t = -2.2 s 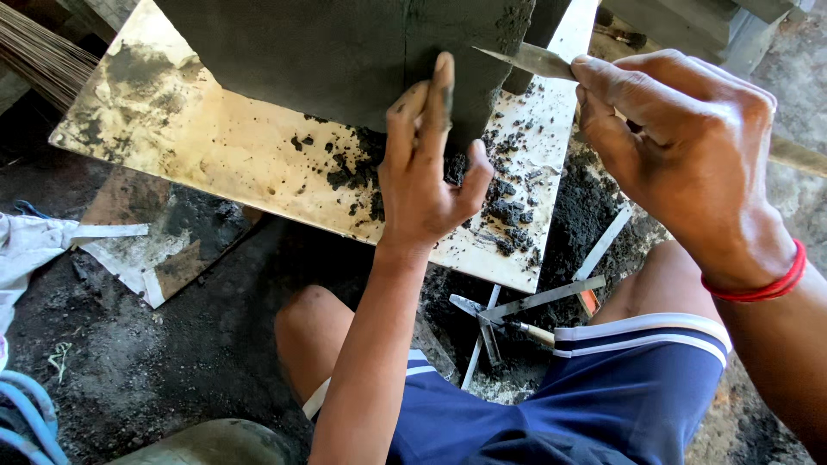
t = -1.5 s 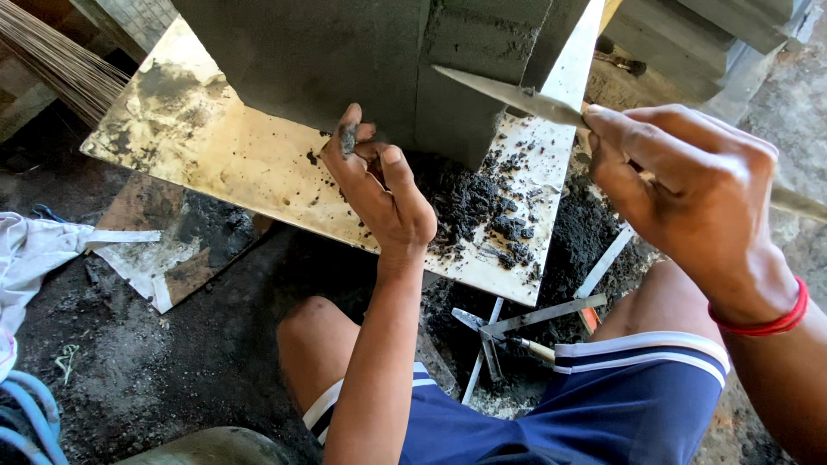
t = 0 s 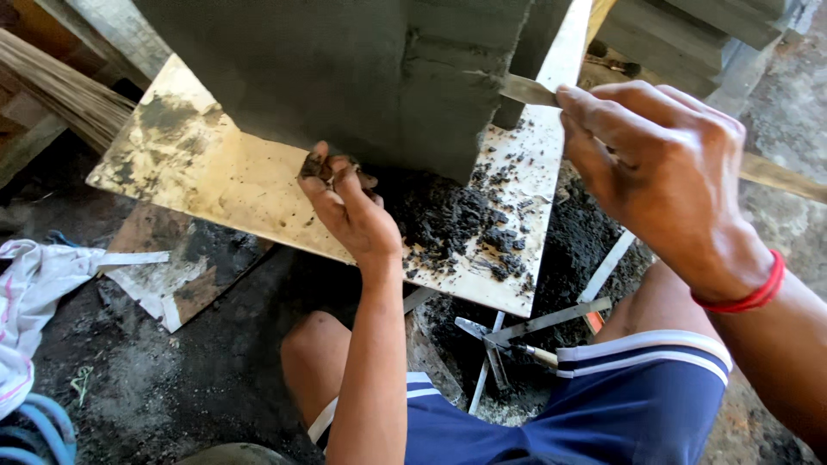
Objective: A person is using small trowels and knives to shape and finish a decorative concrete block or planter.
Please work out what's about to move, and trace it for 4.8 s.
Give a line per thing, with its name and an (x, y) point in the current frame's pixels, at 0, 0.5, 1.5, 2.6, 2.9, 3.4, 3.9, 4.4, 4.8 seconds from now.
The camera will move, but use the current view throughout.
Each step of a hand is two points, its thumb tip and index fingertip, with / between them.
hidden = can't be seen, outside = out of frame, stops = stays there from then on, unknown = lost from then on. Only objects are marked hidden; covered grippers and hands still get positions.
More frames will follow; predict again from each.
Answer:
long pointed metal blade: (545, 96) (556, 84) (537, 125) (545, 92) (544, 89) (544, 81) (558, 103) (540, 94) (538, 88)
right hand: (564, 111)/(557, 99) (577, 102)/(572, 91) (569, 146)/(553, 128) (567, 108)/(563, 102) (563, 103)/(560, 98) (565, 101)/(563, 90) (582, 124)/(579, 108) (567, 111)/(556, 99) (561, 101)/(557, 99)

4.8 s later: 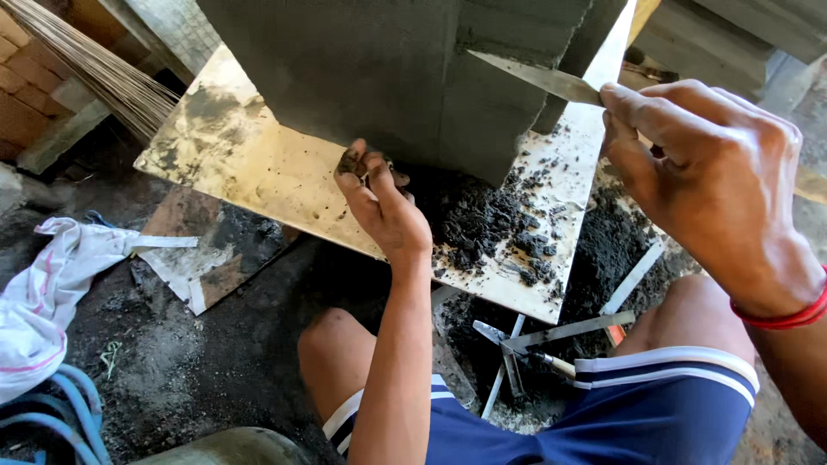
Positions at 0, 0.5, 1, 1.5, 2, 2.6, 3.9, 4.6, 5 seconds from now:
long pointed metal blade: (587, 93) (589, 91) (592, 84) (600, 80) (625, 113) (601, 86) (659, 73) (616, 58) (625, 62)
right hand: (610, 107)/(606, 105) (612, 112)/(605, 93) (617, 102)/(607, 86) (629, 91)/(615, 82) (642, 136)/(645, 114) (623, 103)/(619, 86) (689, 95)/(682, 65) (637, 75)/(630, 47) (644, 74)/(648, 42)

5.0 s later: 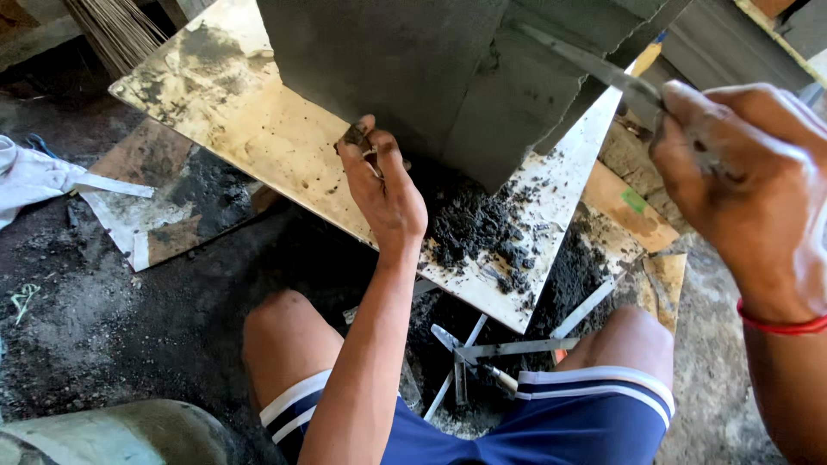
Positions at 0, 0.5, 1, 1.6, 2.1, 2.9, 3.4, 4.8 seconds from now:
long pointed metal blade: (645, 98) (632, 91) (649, 98) (632, 125) (504, 235) (459, 166) (456, 170) (584, 218)
left hand: (380, 144)/(372, 122) (385, 144)/(375, 122) (385, 143)/(377, 121) (385, 144)/(377, 121) (505, 204)/(496, 226) (479, 129)/(470, 143) (473, 131)/(465, 146) (439, 164)/(415, 204)
right hand: (660, 113)/(669, 84) (651, 109)/(644, 88) (667, 113)/(667, 94) (656, 139)/(652, 126) (506, 284)/(511, 253) (446, 187)/(452, 154) (450, 189)/(437, 162) (604, 271)/(582, 251)

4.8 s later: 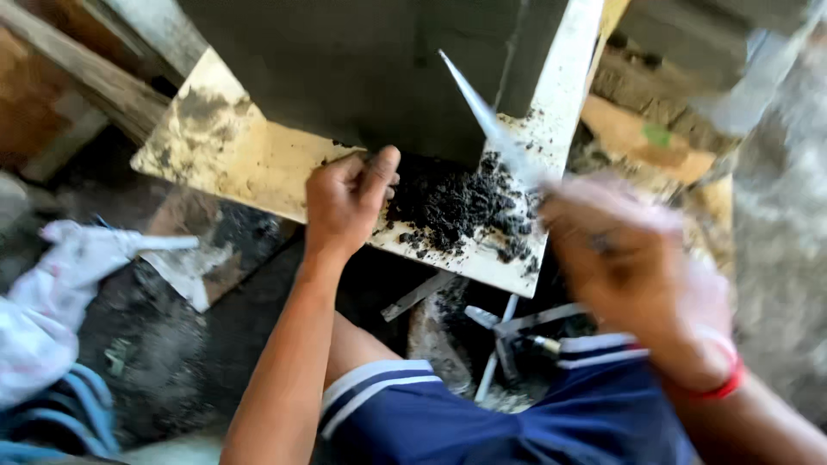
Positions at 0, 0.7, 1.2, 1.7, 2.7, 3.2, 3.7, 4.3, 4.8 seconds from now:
long pointed metal blade: (530, 174) (529, 91) (531, 75) (539, 62) (542, 62) (533, 110) (556, 123) (581, 186) (653, 195)
left hand: (393, 158)/(386, 199) (386, 168)/(366, 206) (387, 169)/(364, 208) (387, 167)/(371, 202) (387, 169)/(368, 206) (387, 169)/(370, 203) (391, 169)/(377, 204) (463, 149)/(433, 75) (501, 143)/(463, 60)
right hand: (559, 220)/(537, 205) (549, 108)/(541, 84) (551, 84)/(543, 66) (558, 72)/(550, 57) (562, 75)/(553, 67) (558, 122)/(551, 113) (581, 137)/(569, 127) (600, 211)/(594, 185) (673, 218)/(667, 199)

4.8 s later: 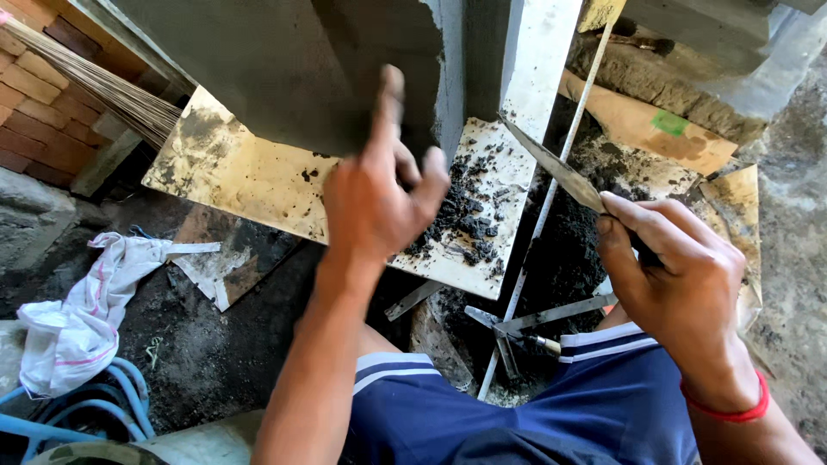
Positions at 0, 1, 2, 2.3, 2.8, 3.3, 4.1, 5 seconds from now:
long pointed metal blade: (591, 196) (505, 183) (625, 139) (515, 104) (488, 84) (506, 57) (496, 53) (543, 70)
left hand: (432, 153)/(387, 76) (363, 185)/(359, 172) (399, 191)/(357, 174) (399, 195)/(362, 174) (400, 198)/(361, 180) (400, 201)/(361, 180) (402, 202)/(362, 182) (408, 197)/(372, 177)
right hand: (609, 220)/(604, 200) (521, 203)/(515, 177) (640, 176)/(642, 131) (537, 134)/(527, 98) (510, 106)/(498, 80) (531, 79)/(521, 52) (520, 78)/(508, 50) (567, 98)/(567, 68)

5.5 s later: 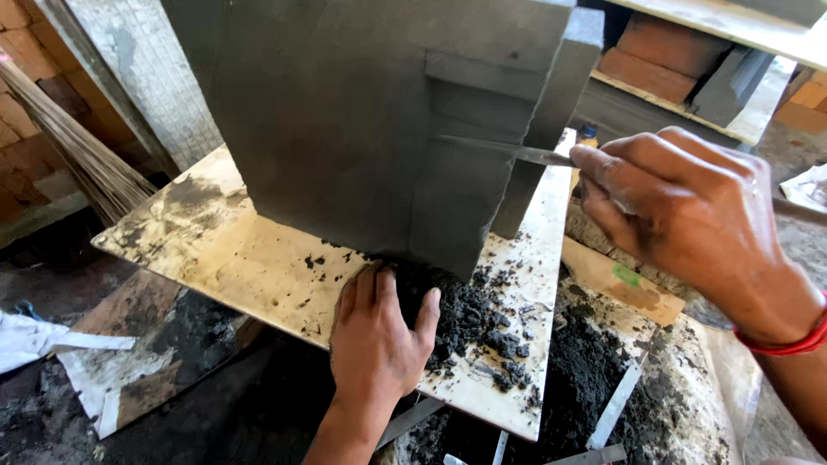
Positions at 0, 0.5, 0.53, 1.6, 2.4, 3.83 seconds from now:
long pointed metal blade: (557, 159) (568, 171) (573, 169) (559, 181) (544, 176) (577, 168)
right hand: (586, 174)/(579, 167) (592, 193)/(590, 181) (598, 193)/(595, 176) (584, 217)/(578, 183) (563, 212)/(558, 183) (603, 194)/(594, 169)

